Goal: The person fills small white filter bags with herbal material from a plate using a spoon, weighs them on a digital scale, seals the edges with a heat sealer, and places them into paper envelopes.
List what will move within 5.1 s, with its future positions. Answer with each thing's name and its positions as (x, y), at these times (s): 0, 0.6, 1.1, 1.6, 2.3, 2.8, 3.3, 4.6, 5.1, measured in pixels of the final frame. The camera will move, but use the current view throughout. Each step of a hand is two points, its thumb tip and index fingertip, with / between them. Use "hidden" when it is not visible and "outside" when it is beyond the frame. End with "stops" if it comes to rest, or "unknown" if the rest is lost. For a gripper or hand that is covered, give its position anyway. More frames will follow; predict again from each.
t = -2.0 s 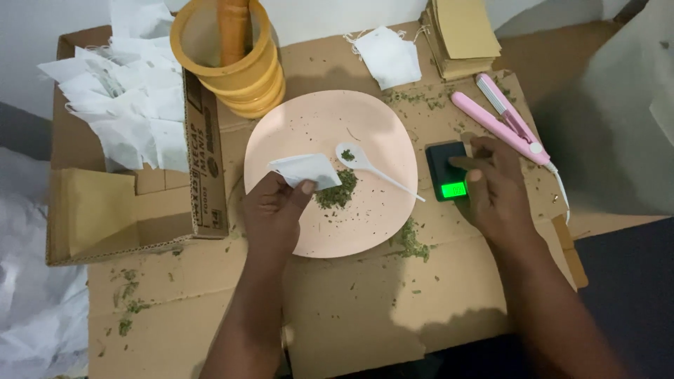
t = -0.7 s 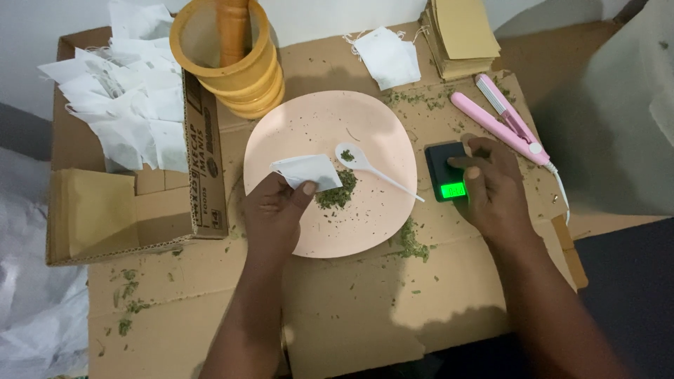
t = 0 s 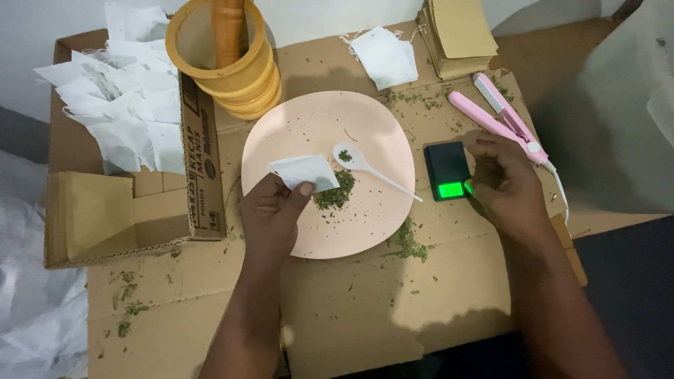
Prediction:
white filter bag with herbs: (306, 173) (308, 173) (313, 177) (328, 179) (465, 149) (454, 154) stops
left hand: (303, 188)/(300, 178) (309, 188)/(299, 171) (315, 193)/(302, 173) (340, 197)/(327, 175) (316, 189)/(321, 181) stops
right hand: (473, 187)/(473, 152) (477, 182)/(472, 148) (428, 184)/(430, 170) (347, 194)/(350, 164) (475, 172)/(482, 153) (469, 169)/(478, 137) (468, 166)/(476, 144) (501, 153)/(496, 143) (500, 154)/(499, 144)

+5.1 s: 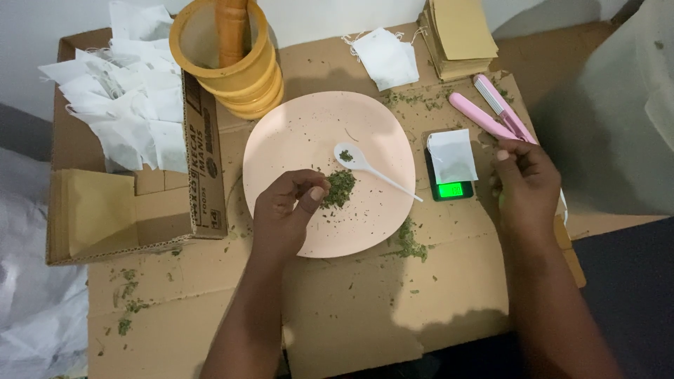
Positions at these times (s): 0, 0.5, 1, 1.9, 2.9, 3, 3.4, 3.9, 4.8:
white filter bag with herbs: (453, 156) (453, 156) (453, 156) (451, 158) (305, 200) (306, 189) (302, 180) (309, 183) (307, 192)
pink heat sealer: (499, 122) (499, 122) (499, 122) (499, 122) (499, 122) (499, 122) (492, 121) (497, 107) (321, 177)
left hand: (320, 187)/(322, 182) (320, 188)/(322, 182) (320, 188)/(323, 183) (319, 188)/(322, 182) (305, 202)/(305, 185) (303, 192)/(298, 186) (294, 180)/(296, 173) (301, 182)/(304, 174) (304, 180)/(305, 174)
right hand: (500, 154)/(500, 144) (501, 152)/(496, 144) (500, 155)/(496, 143) (464, 132)/(445, 127) (317, 178)/(295, 186) (354, 151)/(340, 143) (484, 143)/(497, 115) (506, 135)/(503, 112) (330, 191)/(331, 156)

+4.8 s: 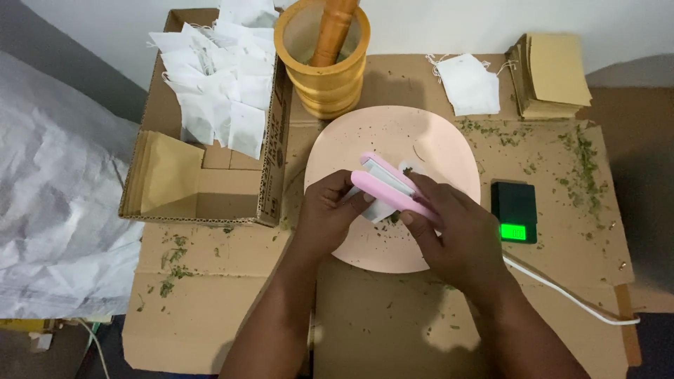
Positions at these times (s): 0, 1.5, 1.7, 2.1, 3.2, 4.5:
pink heat sealer: (402, 193) (411, 192) (412, 192) (414, 191) (411, 198) (406, 216)
left hand: (372, 190)/(374, 183) (377, 195)/(377, 184) (374, 195)/(377, 183) (380, 195)/(380, 186) (387, 206)/(381, 184) (385, 202)/(382, 186)
right hand: (404, 208)/(409, 172) (412, 207)/(412, 179) (413, 205)/(413, 180) (415, 206)/(414, 182) (416, 213)/(416, 188) (413, 211)/(414, 187)

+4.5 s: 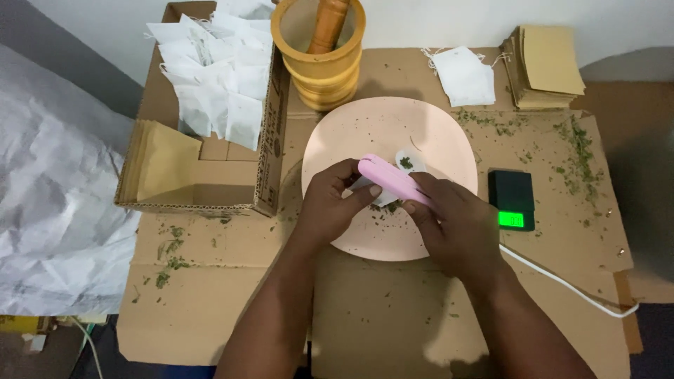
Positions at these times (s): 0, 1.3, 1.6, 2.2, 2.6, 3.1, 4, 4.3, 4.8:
left hand: (382, 188)/(379, 173) (379, 188)/(377, 174) (384, 188)/(379, 177) (382, 191)/(376, 178) (380, 185)/(379, 179) (385, 195)/(380, 176) (380, 188)/(376, 189) (381, 187)/(374, 186) (377, 188)/(376, 182)

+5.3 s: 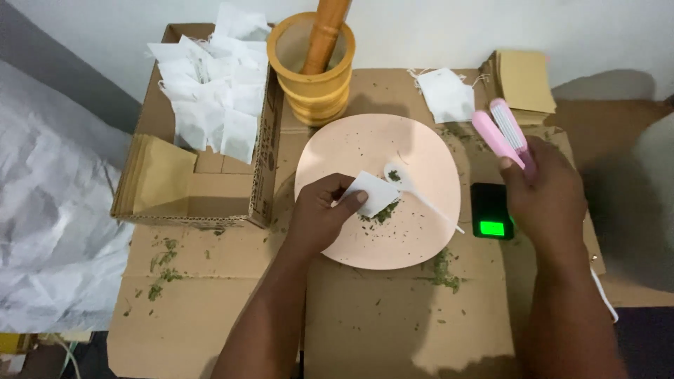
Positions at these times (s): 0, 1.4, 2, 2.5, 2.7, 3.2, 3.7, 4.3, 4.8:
white filter bag with herbs: (372, 195) (346, 259) (349, 254) stops
pink heat sealer: (510, 145) (536, 181) stops
brown paper envelope: (524, 80) (524, 80) (524, 80) (524, 80) (529, 79) (529, 78) (448, 124) (362, 164) (361, 159)
left hand: (363, 194)/(364, 194) (334, 253)/(328, 239) (327, 252)/(314, 228) (319, 253)/(308, 233) (318, 255)/(307, 231) (319, 254)/(305, 230) (325, 237)/(317, 218) (359, 174)/(350, 150) (352, 167)/(349, 154)
right hand: (508, 162)/(516, 153) (357, 257)/(346, 230) (425, 188)/(423, 161) (537, 114)/(532, 99) (533, 115)/(527, 108) (543, 113)/(539, 96) (488, 140)/(478, 130) (381, 165)/(382, 152) (374, 172)/(383, 153)

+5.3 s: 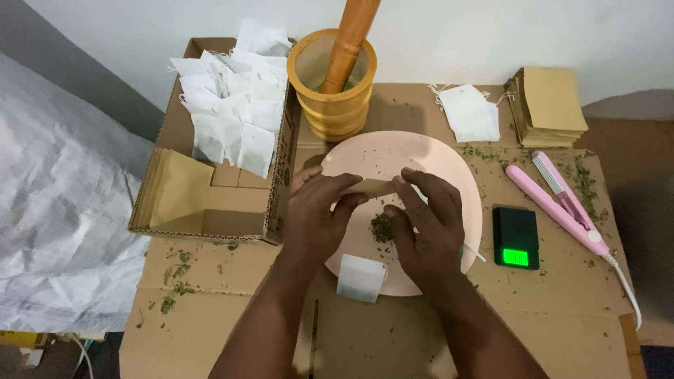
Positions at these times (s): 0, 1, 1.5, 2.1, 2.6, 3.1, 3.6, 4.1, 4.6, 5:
brown paper envelope: (374, 186) (373, 190) (376, 201) stops
left hand: (365, 193)/(359, 178) (367, 192)/(360, 187) (364, 199)/(365, 197) (377, 204)/(374, 185) (369, 202)/(371, 190) (367, 201)/(370, 194) (366, 198)/(364, 189) (370, 198)/(370, 195) (368, 196)/(373, 192) (373, 199)/(378, 192)
right hand: (390, 203)/(396, 178) (393, 206)/(389, 191) (390, 205)/(396, 192) (391, 205)/(393, 194) (384, 208)/(387, 190) (390, 206)/(391, 196) (384, 209)/(385, 207) (384, 209)/(390, 208) (380, 212)/(383, 203) (386, 211)/(385, 208)

